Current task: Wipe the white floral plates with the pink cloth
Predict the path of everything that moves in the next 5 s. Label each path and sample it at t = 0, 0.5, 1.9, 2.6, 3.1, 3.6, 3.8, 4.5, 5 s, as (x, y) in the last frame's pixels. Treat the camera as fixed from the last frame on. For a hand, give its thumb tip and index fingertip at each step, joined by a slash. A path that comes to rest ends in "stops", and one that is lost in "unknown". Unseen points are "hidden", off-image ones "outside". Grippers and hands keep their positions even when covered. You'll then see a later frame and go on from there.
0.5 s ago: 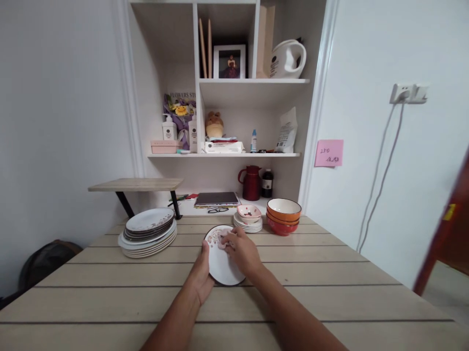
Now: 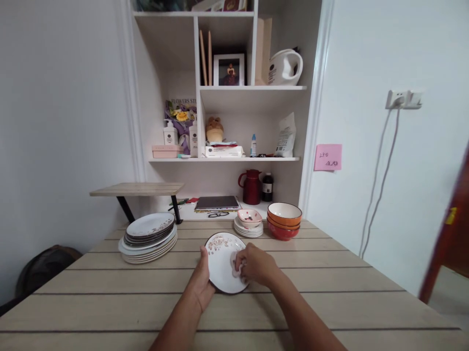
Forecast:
pale pink cloth: (237, 264) (232, 237) (242, 226) (221, 277) (226, 239) (225, 282) (214, 264) (235, 274) (221, 250)
left hand: (206, 246)/(225, 247) (220, 249)/(222, 245) (216, 258)/(212, 249) (203, 247)/(220, 247) stops
right hand: (244, 269)/(237, 269) (233, 242)/(229, 240) (243, 235)/(239, 232) (230, 285)/(221, 282) (230, 246)/(224, 242) (231, 288)/(226, 283) (217, 267)/(210, 263) (242, 279)/(237, 275) (224, 255)/(220, 251)

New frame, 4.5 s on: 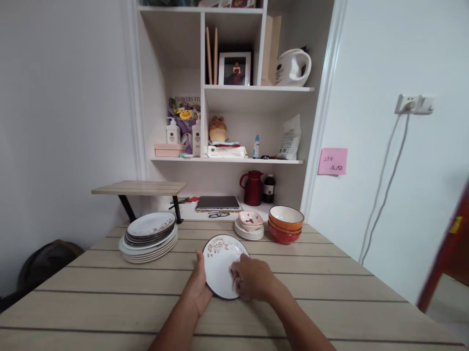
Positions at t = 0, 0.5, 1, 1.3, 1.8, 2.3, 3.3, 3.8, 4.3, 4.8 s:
pale pink cloth: (235, 278) (222, 253) (215, 242) (216, 275) (236, 260) (235, 248) (216, 239) (231, 266) (216, 251) (234, 252)
left hand: (204, 251)/(223, 250) (204, 250)/(223, 249) (207, 249)/(221, 248) (203, 250)/(224, 253) (204, 252)/(219, 253) (216, 250)/(219, 247) (218, 261)/(217, 247) (214, 253)/(215, 249) (208, 246)/(218, 246) (211, 248)/(219, 249)
right hand: (242, 284)/(237, 279) (225, 258)/(221, 253) (219, 246)/(220, 242) (215, 278)/(212, 270) (245, 270)/(239, 262) (238, 254)/(235, 244) (221, 246)/(215, 239) (239, 273)/(232, 269) (220, 257)/(213, 247) (240, 256)/(234, 251)

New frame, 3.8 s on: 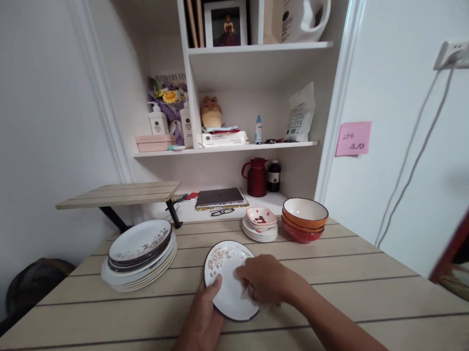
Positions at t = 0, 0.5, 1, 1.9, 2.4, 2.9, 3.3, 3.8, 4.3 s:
white floral plate with dark rim: (232, 280) (234, 279) (236, 282) (237, 282) (239, 286) (235, 282) (235, 281) (235, 278) (243, 285)
pale pink cloth: (245, 284) (224, 267) (246, 263) (242, 250) (221, 257) (232, 302) (250, 272) (225, 250) (228, 300)
left hand: (222, 272)/(222, 261) (213, 264)/(226, 257) (218, 266)/(227, 261) (210, 266)/(228, 259) (209, 266)/(230, 258) (206, 266)/(231, 262) (208, 263)/(225, 259) (211, 263)/(225, 254) (215, 264)/(233, 261)
right hand: (256, 292)/(246, 287) (229, 274)/(220, 262) (254, 268)/(245, 261) (245, 255)/(242, 247) (225, 260)/(217, 249) (243, 318)/(232, 311) (254, 276)/(247, 265) (229, 251)/(226, 245) (235, 315)/(223, 310)

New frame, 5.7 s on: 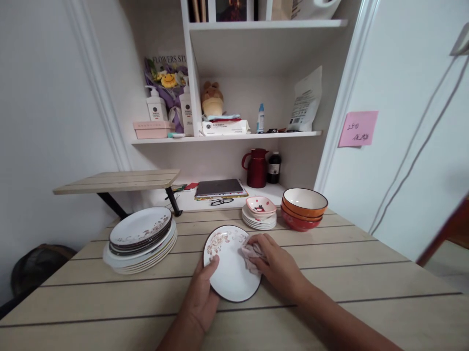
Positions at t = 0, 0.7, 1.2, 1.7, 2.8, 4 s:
pale pink cloth: (251, 254) (246, 265) (236, 282) (236, 280) (236, 282) (244, 245)
right hand: (256, 259)/(248, 246) (257, 278)/(245, 267) (249, 290)/(235, 287) (250, 291)/(236, 279) (247, 289)/(235, 282) (247, 247)/(243, 238)

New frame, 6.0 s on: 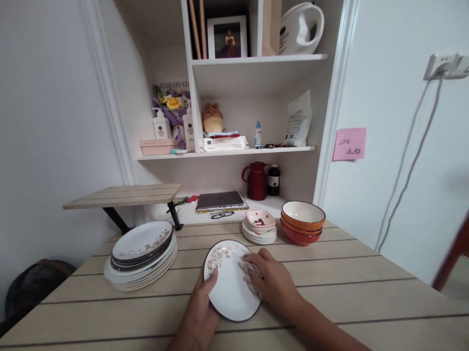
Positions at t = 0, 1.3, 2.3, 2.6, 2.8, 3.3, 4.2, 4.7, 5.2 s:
white floral plate with dark rim: (232, 280) (235, 281) (237, 282) (237, 282) (237, 283) (236, 284) (236, 282) (239, 288) (236, 285)
pale pink cloth: (251, 272) (245, 268) (244, 256) (236, 252) (224, 255) (225, 300) (237, 248) (220, 275) (246, 289)
left hand: (221, 268)/(220, 259) (223, 272)/(222, 261) (213, 264)/(225, 258) (212, 262)/(225, 256) (211, 263)/(226, 257) (209, 263)/(232, 262) (214, 265)/(225, 255) (205, 265)/(229, 263) (212, 265)/(226, 262)
right hand: (253, 271)/(245, 261) (252, 275)/(248, 270) (248, 265)/(242, 254) (237, 262)/(234, 241) (232, 267)/(221, 248) (241, 318)/(227, 331) (236, 281)/(228, 245) (234, 320)/(216, 279) (264, 290)/(248, 285)

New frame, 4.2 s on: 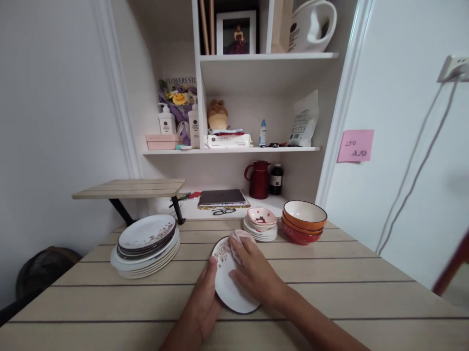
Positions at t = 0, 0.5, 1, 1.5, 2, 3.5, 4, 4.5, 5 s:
pale pink cloth: (239, 243) (221, 268) (246, 282) (239, 243) (221, 282) (225, 305) (244, 252) (221, 248) (223, 286)
left hand: (217, 258)/(226, 250) (208, 257)/(231, 257) (214, 258)/(227, 256) (220, 258)/(223, 251) (209, 257)/(231, 257) (213, 256)/(226, 254) (217, 259)/(219, 252) (204, 256)/(221, 247) (218, 257)/(226, 253)
right hand: (237, 274)/(230, 240) (234, 310)/(218, 271) (264, 284)/(248, 279) (244, 263)/(242, 240) (228, 313)/(219, 290) (235, 321)/(232, 320) (251, 259)/(248, 259) (224, 263)/(218, 255) (242, 304)/(235, 308)

